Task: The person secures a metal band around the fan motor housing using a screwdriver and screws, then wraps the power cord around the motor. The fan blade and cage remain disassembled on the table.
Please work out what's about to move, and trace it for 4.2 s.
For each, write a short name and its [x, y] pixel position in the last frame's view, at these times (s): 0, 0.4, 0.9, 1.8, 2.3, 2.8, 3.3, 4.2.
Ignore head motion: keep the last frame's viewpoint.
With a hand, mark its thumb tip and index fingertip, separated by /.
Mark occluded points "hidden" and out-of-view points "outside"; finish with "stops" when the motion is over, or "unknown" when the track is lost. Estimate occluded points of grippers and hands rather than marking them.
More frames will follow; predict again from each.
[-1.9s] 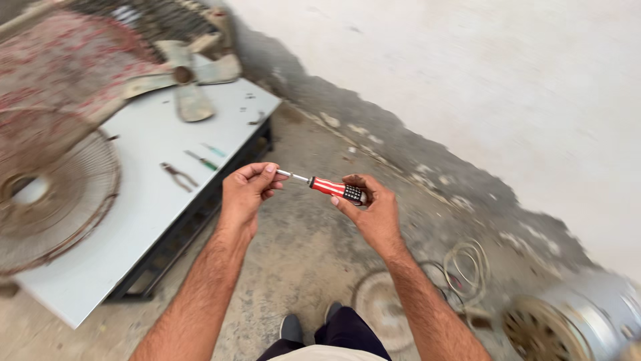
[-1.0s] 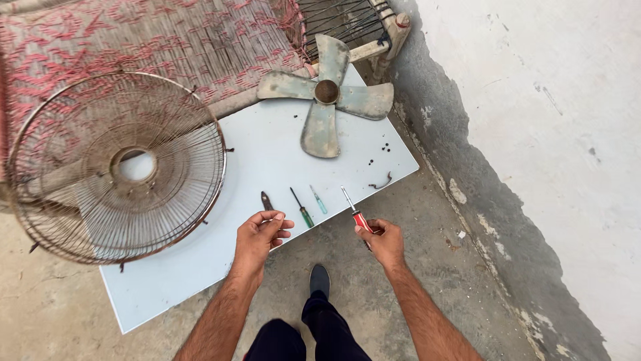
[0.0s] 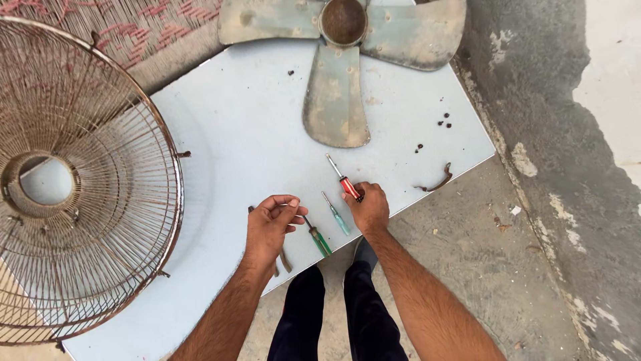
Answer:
red, white and black screwdriver: [347, 185] [350, 181] [344, 198] [344, 198] [344, 198] hidden hidden hidden
rusty curved metal band: [440, 185] [440, 185] [424, 189] [511, 212] outside hidden hidden hidden
left hand: [293, 201]/[297, 203] [295, 201]/[300, 204] [321, 199]/[324, 202] [479, 201]/[468, 207] outside unknown
right hand: [344, 195]/[356, 191] [348, 199]/[365, 185] [404, 197]/[412, 198] [503, 221]/[507, 220] outside unknown

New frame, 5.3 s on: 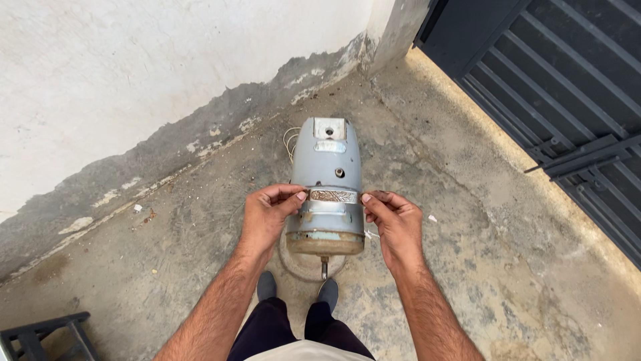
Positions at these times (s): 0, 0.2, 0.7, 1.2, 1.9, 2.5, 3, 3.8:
rusty curved metal band: [333, 196] [327, 211] [324, 210] [322, 206] [324, 210] [329, 210] [326, 208] [325, 196]
left hand: [304, 196]/[305, 189] [298, 210]/[300, 204] [295, 211]/[294, 203] [293, 212]/[296, 204] [297, 223]/[297, 208] [301, 222]/[302, 209] [297, 219]/[300, 208] [327, 209]/[319, 185]
right hand: [368, 199]/[367, 196] [359, 213]/[359, 210] [357, 220]/[355, 212] [357, 219]/[355, 210] [353, 222]/[358, 206] [356, 218]/[358, 206] [351, 218]/[354, 206] [354, 212]/[355, 198]

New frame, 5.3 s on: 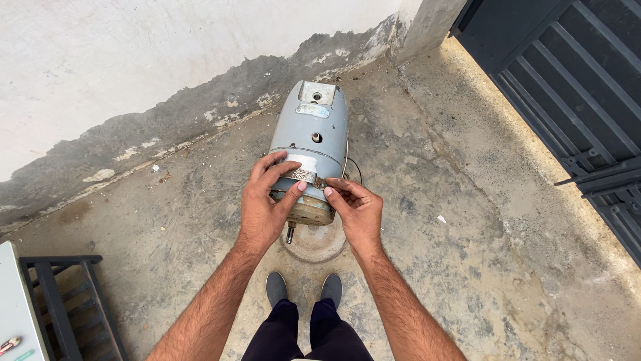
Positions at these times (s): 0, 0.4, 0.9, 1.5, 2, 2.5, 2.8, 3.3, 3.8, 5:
rusty curved metal band: [298, 175] [298, 173] [341, 175] [358, 179] [337, 185] stops
small dark screw: hidden hidden hidden hidden hidden hidden outside outside outside [32, 309]
left hand: [304, 185]/[298, 165] [275, 169]/[262, 142] [306, 183]/[309, 167] [316, 185]/[320, 173] [267, 190]/[265, 172] outside outside outside outside outside
right hand: [327, 190]/[327, 180] [336, 188]/[340, 171] [348, 192]/[359, 171] [362, 191]/[371, 175] [347, 194]/[363, 162] [173, 274]/[162, 235] outside/[17, 330] outside outside [25, 316]/[29, 309]

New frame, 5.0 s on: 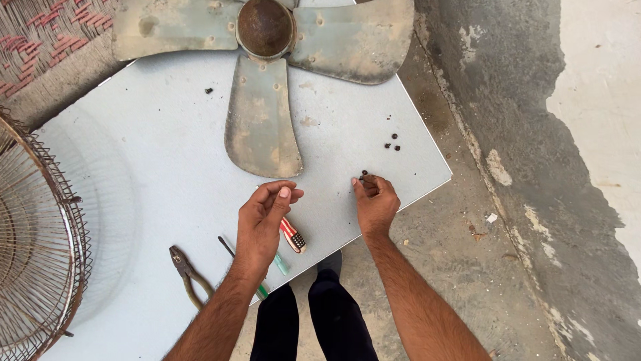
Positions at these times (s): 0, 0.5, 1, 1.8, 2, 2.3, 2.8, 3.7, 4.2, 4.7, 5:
small translucent teal screwdriver: [277, 260] [277, 260] [277, 260] [269, 227] [267, 237] [246, 310] outside hidden hidden hidden hidden
small dark screw: [362, 178] [325, 200] [277, 229] hidden hidden hidden hidden hidden hidden hidden hidden
left hand: [284, 188]/[294, 186] [289, 194]/[298, 193] [268, 231]/[277, 226] [161, 289]/[164, 276] [152, 308]/[155, 294] outside/[128, 347] unknown
right hand: [355, 184]/[364, 181] [354, 196]/[357, 192] [279, 234]/[283, 223] [267, 241]/[276, 226] [263, 252]/[271, 236] [239, 340]/[247, 317] unknown

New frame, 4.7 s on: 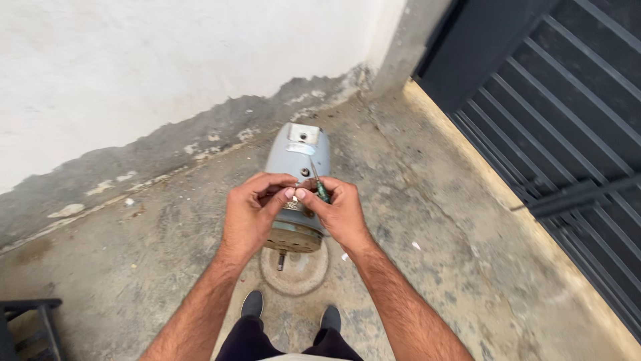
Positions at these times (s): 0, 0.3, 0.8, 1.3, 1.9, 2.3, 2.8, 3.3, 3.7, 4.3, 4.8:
rusty curved metal band: [292, 206] [292, 206] [292, 206] [276, 211] [280, 271] [295, 263] [297, 272] [297, 276] [296, 281] stops
small translucent teal screwdriver: [319, 186] [306, 172] [279, 177] [287, 202] [192, 276] [183, 258] [200, 248] [210, 241] [214, 235] stops
left hand: [292, 191]/[293, 181] [276, 181]/[278, 171] [238, 167]/[246, 154] [205, 202]/[251, 174] [195, 222]/[241, 232] [222, 210]/[263, 218] [230, 217]/[272, 228] [236, 218]/[276, 226] stops
right hand: [300, 193]/[300, 193] [283, 176]/[283, 179] [252, 177]/[254, 174] [260, 190]/[267, 186] [205, 249]/[213, 254] [201, 234]/[206, 242] [221, 234]/[228, 240] [230, 231]/[235, 236] [233, 227]/[236, 233] stops

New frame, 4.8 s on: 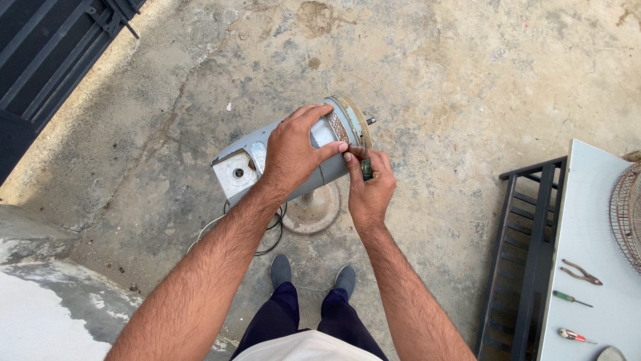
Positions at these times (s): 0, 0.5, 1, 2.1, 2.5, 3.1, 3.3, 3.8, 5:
left hand: [344, 151]/[328, 108] [344, 151]/[325, 109] [342, 151]/[325, 109] [342, 153]/[326, 109] [337, 158]/[324, 107] stops
right hand: [348, 155]/[351, 149] [346, 156]/[351, 151] [346, 159]/[351, 151] [347, 160]/[351, 154] [346, 158]/[350, 150] [344, 158]/[349, 154] [358, 160]/[351, 153] [379, 174]/[382, 161] [362, 174]/[372, 164]

